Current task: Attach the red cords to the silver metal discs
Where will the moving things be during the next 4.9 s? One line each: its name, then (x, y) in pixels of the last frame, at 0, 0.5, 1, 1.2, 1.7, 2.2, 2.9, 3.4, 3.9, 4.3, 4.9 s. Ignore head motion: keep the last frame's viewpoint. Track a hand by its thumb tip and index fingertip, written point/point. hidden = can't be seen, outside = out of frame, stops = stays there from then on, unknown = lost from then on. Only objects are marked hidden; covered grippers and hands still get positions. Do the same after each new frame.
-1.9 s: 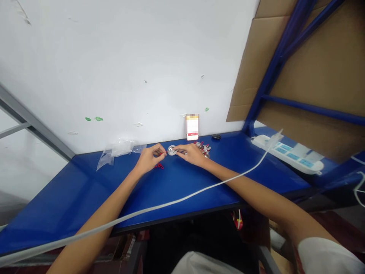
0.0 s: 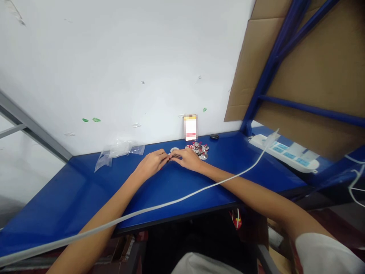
silver metal disc: (171, 157) (169, 153) (168, 153) (169, 154) (183, 144) (192, 147) hidden hidden hidden hidden hidden
silver metal disc: hidden hidden hidden hidden (175, 151) (175, 151) (174, 150) (173, 150) (169, 154) stops
red cord: (169, 158) (170, 152) (170, 153) (171, 153) (186, 143) (194, 145) hidden hidden hidden hidden hidden
red cord: hidden hidden hidden hidden hidden (152, 168) (156, 166) (152, 154) (159, 151) (166, 153) (168, 155)
left hand: (169, 159)/(170, 161) (170, 154)/(169, 156) (170, 154)/(168, 155) (169, 152)/(170, 154) (166, 151)/(165, 154) (157, 154)/(156, 155) (155, 168)/(155, 168) (154, 156)/(153, 155) (162, 151)/(160, 151) (166, 155)/(165, 153) (166, 156)/(168, 157)
right hand: (173, 159)/(169, 158) (171, 154)/(169, 153) (172, 154)/(169, 154) (175, 153)/(170, 153) (188, 142)/(186, 143) (198, 144)/(195, 145) (177, 154)/(176, 154) (176, 149)/(174, 151) (174, 157)/(169, 155) (171, 158)/(167, 156) (169, 158)/(171, 154)

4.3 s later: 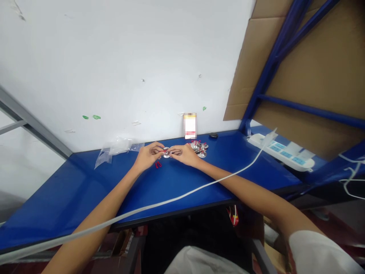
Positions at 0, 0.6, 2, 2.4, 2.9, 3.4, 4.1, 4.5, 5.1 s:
silver metal disc: (167, 153) (169, 154) (168, 149) (166, 149) (166, 151) (172, 151) (190, 138) (191, 141) hidden
red cord: (165, 151) (167, 152) (169, 149) (168, 151) (169, 150) (173, 150) (193, 136) (192, 139) hidden
left hand: (165, 152)/(164, 150) (166, 154)/(167, 155) (168, 151)/(169, 150) (168, 151)/(168, 150) (168, 152)/(166, 150) (171, 151)/(170, 152) (161, 150)/(162, 151) (161, 151)/(162, 153) (155, 153)/(157, 155)
right hand: (170, 155)/(166, 153) (168, 155)/(170, 152) (170, 151)/(167, 147) (170, 152)/(166, 149) (170, 152)/(168, 152) (174, 154)/(173, 154) (195, 135)/(194, 136) (194, 138)/(193, 138) (191, 141)/(190, 142)

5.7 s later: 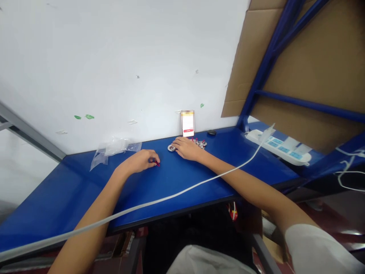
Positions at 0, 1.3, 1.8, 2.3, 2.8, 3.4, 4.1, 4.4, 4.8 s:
silver metal disc: (172, 148) (168, 149) (168, 151) (167, 150) (167, 152) (187, 145) (194, 139) (193, 143) hidden
red cord: (158, 162) (163, 146) (166, 150) (166, 149) (169, 150) (183, 142) (192, 138) (192, 139) hidden
left hand: (157, 164)/(160, 165) (163, 148)/(164, 148) (166, 151)/(166, 151) (167, 150)/(166, 150) (168, 150)/(169, 151) (165, 147)/(167, 148) (152, 148)/(154, 147) (153, 151)/(150, 156) (156, 168)/(148, 169)
right hand: (176, 150)/(171, 147) (174, 151)/(168, 149) (170, 153)/(164, 148) (168, 153)/(165, 148) (172, 147)/(168, 150) (185, 137)/(183, 139) (195, 138)/(192, 139) (194, 138)/(193, 139) (174, 154)/(173, 149)

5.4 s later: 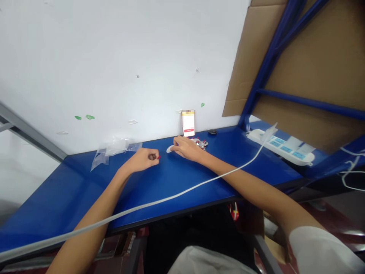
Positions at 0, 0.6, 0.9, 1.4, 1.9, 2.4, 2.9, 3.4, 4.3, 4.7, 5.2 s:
red cord: (158, 158) (163, 151) (167, 151) (168, 153) (168, 153) (168, 152) (171, 154) hidden hidden hidden hidden
pile of silver discs with red cords: (199, 145) (199, 145) (199, 145) (199, 145) (199, 145) (199, 145) (199, 145) (199, 145) (188, 152) (173, 153) (161, 154)
left hand: (157, 161)/(156, 162) (164, 152)/(165, 152) (167, 153)/(167, 152) (166, 154)/(168, 154) (168, 152)/(166, 153) (169, 154)/(167, 155) (172, 159)/(172, 157) (167, 155)/(169, 155) (181, 156)/(181, 147) (173, 152)/(173, 145) (162, 144)/(164, 143)
right hand: (174, 149)/(171, 151) (173, 154)/(168, 152) (170, 154)/(168, 152) (168, 154)/(167, 148) (168, 153)/(167, 151) (171, 153)/(168, 153) (174, 156)/(172, 155) (190, 132)/(187, 134) (183, 158)/(179, 142) (175, 157)/(170, 147) (163, 153)/(158, 142)

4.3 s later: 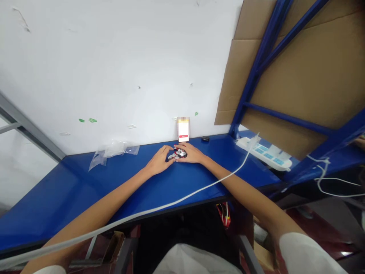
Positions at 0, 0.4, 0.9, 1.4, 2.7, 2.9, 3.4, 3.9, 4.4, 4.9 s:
pile of silver discs with red cords: (179, 154) (166, 155) (155, 155) (164, 156) (164, 153) stops
left hand: (174, 159)/(175, 151) (168, 156)/(168, 149) (158, 148)/(160, 147) (161, 150)/(163, 148) (165, 156)/(164, 150) (165, 156)/(164, 150) (165, 156)/(164, 150) (161, 151)/(164, 150) (156, 150)/(159, 149) (170, 155)/(169, 157)
right hand: (177, 161)/(174, 147) (169, 161)/(165, 151) (159, 157)/(155, 146) (178, 143)/(176, 143) (187, 123)/(189, 119) (187, 123)/(189, 119) (186, 124)/(189, 119) (184, 137)/(184, 132) (179, 161)/(174, 160) (172, 149)/(171, 149)

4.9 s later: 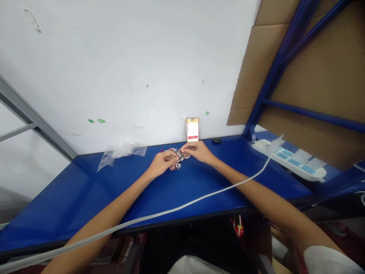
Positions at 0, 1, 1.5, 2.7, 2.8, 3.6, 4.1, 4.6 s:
silver metal disc: (180, 153) (188, 147) (203, 148) hidden hidden (205, 150) stops
red cord: (178, 156) (170, 152) (164, 153) (153, 151) (149, 160) hidden hidden hidden
left hand: (179, 158)/(178, 159) (170, 153)/(167, 155) (164, 152)/(163, 153) (151, 153)/(150, 155) (147, 159)/(145, 160) (167, 156)/(166, 156) stops
right hand: (182, 151)/(181, 151) (190, 156)/(186, 147) (201, 152)/(199, 149) (189, 154)/(186, 155) (191, 151)/(190, 153) (197, 124)/(198, 123) (197, 120)/(199, 118) (196, 123)/(200, 116)

